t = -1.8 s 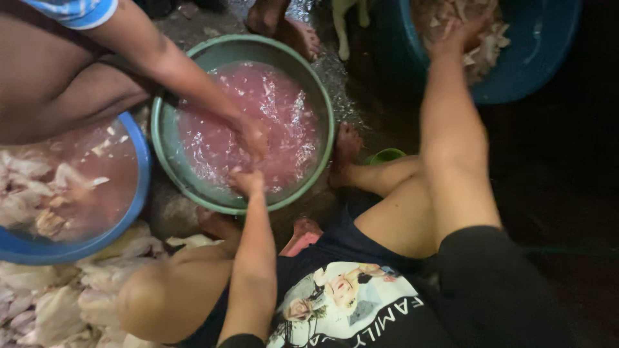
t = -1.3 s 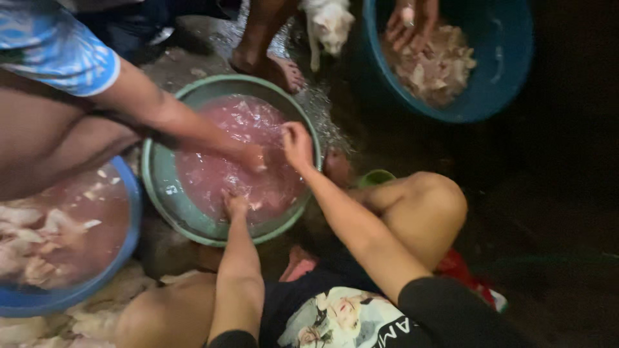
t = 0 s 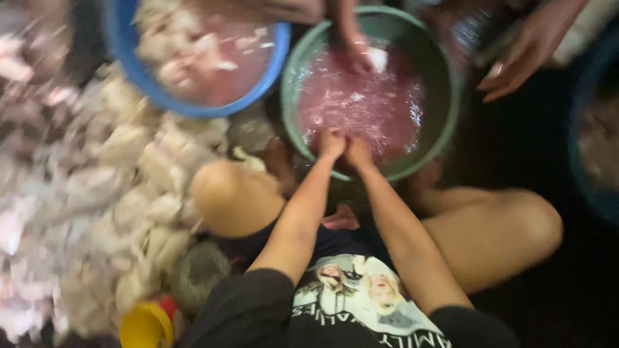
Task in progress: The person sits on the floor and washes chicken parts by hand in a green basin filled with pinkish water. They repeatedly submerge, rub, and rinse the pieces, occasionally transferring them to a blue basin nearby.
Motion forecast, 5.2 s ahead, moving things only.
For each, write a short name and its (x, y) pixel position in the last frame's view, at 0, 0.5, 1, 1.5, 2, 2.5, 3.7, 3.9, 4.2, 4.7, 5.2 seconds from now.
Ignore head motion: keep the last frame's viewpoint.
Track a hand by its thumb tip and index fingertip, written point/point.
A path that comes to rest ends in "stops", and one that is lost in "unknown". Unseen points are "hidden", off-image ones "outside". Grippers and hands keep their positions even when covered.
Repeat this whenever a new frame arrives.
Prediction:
handful of raw chicken pieces: (179, 43) (179, 43) (179, 43) outside outside (319, 57) hidden hidden hidden hidden hidden
handful of raw chicken pieces: hidden hidden hidden hidden hidden hidden (214, 13) (216, 10) (231, 42) (231, 21) (306, 63)
left hand: (347, 118)/(344, 120) (244, 5)/(238, 13) outside (211, 15)/(221, 31) (232, 29)/(216, 23) (332, 62)/(330, 41) outside/(202, 6) (206, 1)/(216, 12) (225, 10)/(235, 20) (223, 10)/(211, 1) (292, 65)/(292, 31)
right hand: (337, 136)/(336, 123) (323, 110)/(326, 99) outside outside/(207, 21) (250, 36)/(233, 43) (344, 108)/(327, 99) outside/(244, 5) outside/(228, 5) (214, 0)/(211, 15) (245, 23)/(235, 28) (318, 102)/(297, 94)

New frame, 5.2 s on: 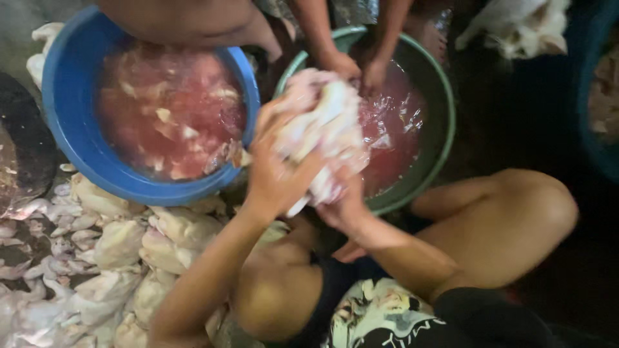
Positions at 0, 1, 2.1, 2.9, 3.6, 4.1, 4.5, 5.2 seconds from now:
handful of raw chicken pieces: hidden hidden (227, 128) (244, 71) (380, 136) hidden hidden hidden
left hand: (314, 155)/(303, 119) (191, 62)/(178, 52) (208, 101)/(215, 107) (241, 51)/(216, 48) (389, 120)/(382, 109) (161, 64)/(128, 43) (200, 101)/(189, 109) (218, 108)/(233, 110)
right hand: (342, 166)/(313, 160) (240, 118)/(231, 89) (210, 87)/(206, 116) (272, 69)/(236, 76) (393, 125)/(382, 126) (192, 96)/(165, 64) (213, 93)/(212, 74) (231, 109)/(237, 116)

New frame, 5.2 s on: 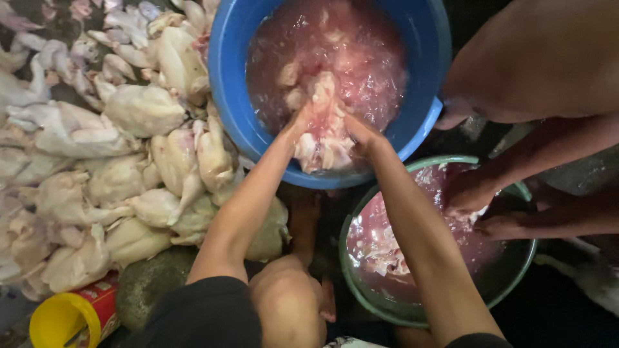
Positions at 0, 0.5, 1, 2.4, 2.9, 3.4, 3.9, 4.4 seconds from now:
handful of raw chicken pieces: (324, 130) (367, 121) (437, 242) hidden hidden hidden hidden hidden
handful of raw chicken pieces: hidden hidden hidden (325, 120) (374, 141) (442, 228) hidden hidden
left hand: (327, 100)/(332, 109) (366, 114)/(365, 110) (445, 241)/(439, 244) (326, 92)/(332, 102) (373, 157)/(374, 145) (454, 239)/(450, 232) (346, 39)/(338, 15) (322, 105)/(316, 100)
right hand: (334, 110)/(328, 115) (385, 134)/(375, 124) (458, 249)/(459, 239) (328, 106)/(323, 111) (379, 177)/(372, 162) (439, 241)/(426, 238) (325, 68)/(340, 19) (333, 111)/(338, 114)

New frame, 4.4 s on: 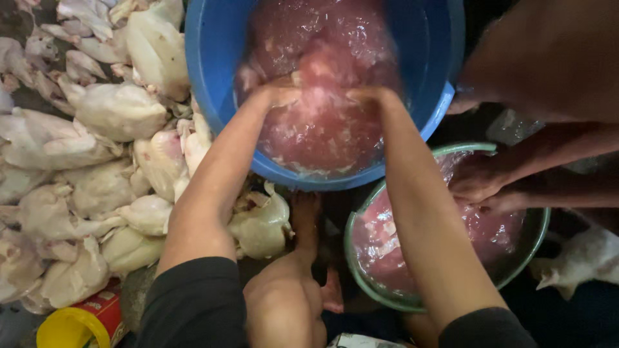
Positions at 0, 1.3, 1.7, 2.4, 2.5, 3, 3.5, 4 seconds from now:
handful of raw chicken pieces: (321, 97) (454, 230) (425, 226) hidden hidden hidden hidden hidden
handful of raw chicken pieces: hidden hidden hidden (344, 123) (346, 124) (456, 223) hidden hidden
left hand: (321, 87)/(313, 81) (463, 231)/(464, 221) (411, 124)/(418, 111) (340, 120)/(341, 112) (343, 121)/(344, 118) (457, 230)/(458, 234) (327, 200)/(329, 197) (304, 191)/(302, 171)
right hand: (333, 91)/(337, 94) (480, 251)/(471, 238) (418, 148)/(437, 116) (335, 119)/(342, 122) (336, 122)/(340, 128) (471, 223)/(455, 207) (411, 236)/(418, 223) (416, 251)/(430, 241)

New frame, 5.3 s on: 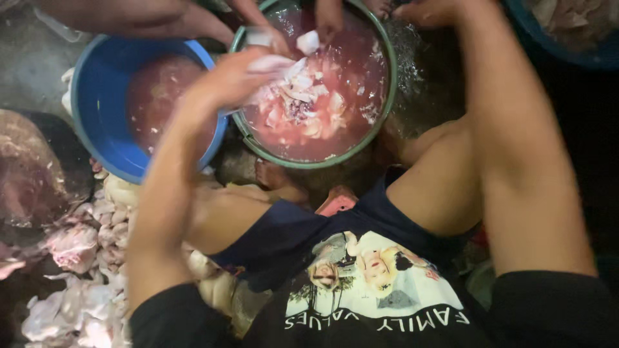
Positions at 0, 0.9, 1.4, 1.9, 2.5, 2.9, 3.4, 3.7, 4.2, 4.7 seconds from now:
left hand: (276, 80)/(274, 66) (364, 101)/(352, 94) (343, 114)/(350, 101) (346, 100)/(343, 101) (327, 92)/(328, 97) (325, 84)/(323, 80) (327, 86)/(331, 90) (330, 80)/(324, 80) (326, 85)/(328, 83) (326, 83)/(333, 80)
right hand: (390, 14)/(400, 10) outside unknown

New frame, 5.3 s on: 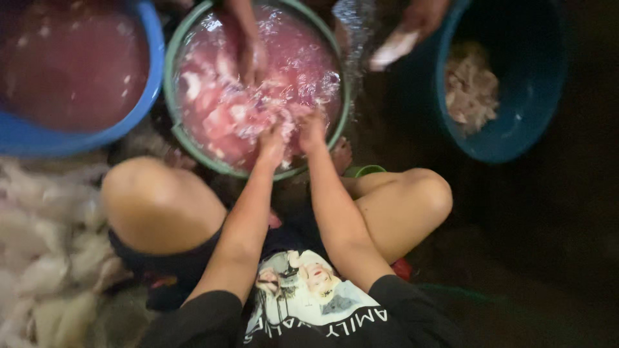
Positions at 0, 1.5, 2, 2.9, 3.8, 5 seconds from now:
pale raw chicken piece with dark end: hidden hidden hidden hidden (264, 112) (281, 134)
left hand: (288, 111)/(293, 116) (297, 110)/(304, 109) (289, 109)/(294, 111) (276, 107)/(291, 119) (256, 93)/(269, 94) (281, 108)/(276, 119)
right hand: (315, 93)/(289, 91) (293, 94)/(289, 103) (288, 94)/(287, 100) (309, 97)/(292, 113) (328, 85)/(344, 77) (296, 106)/(278, 112)

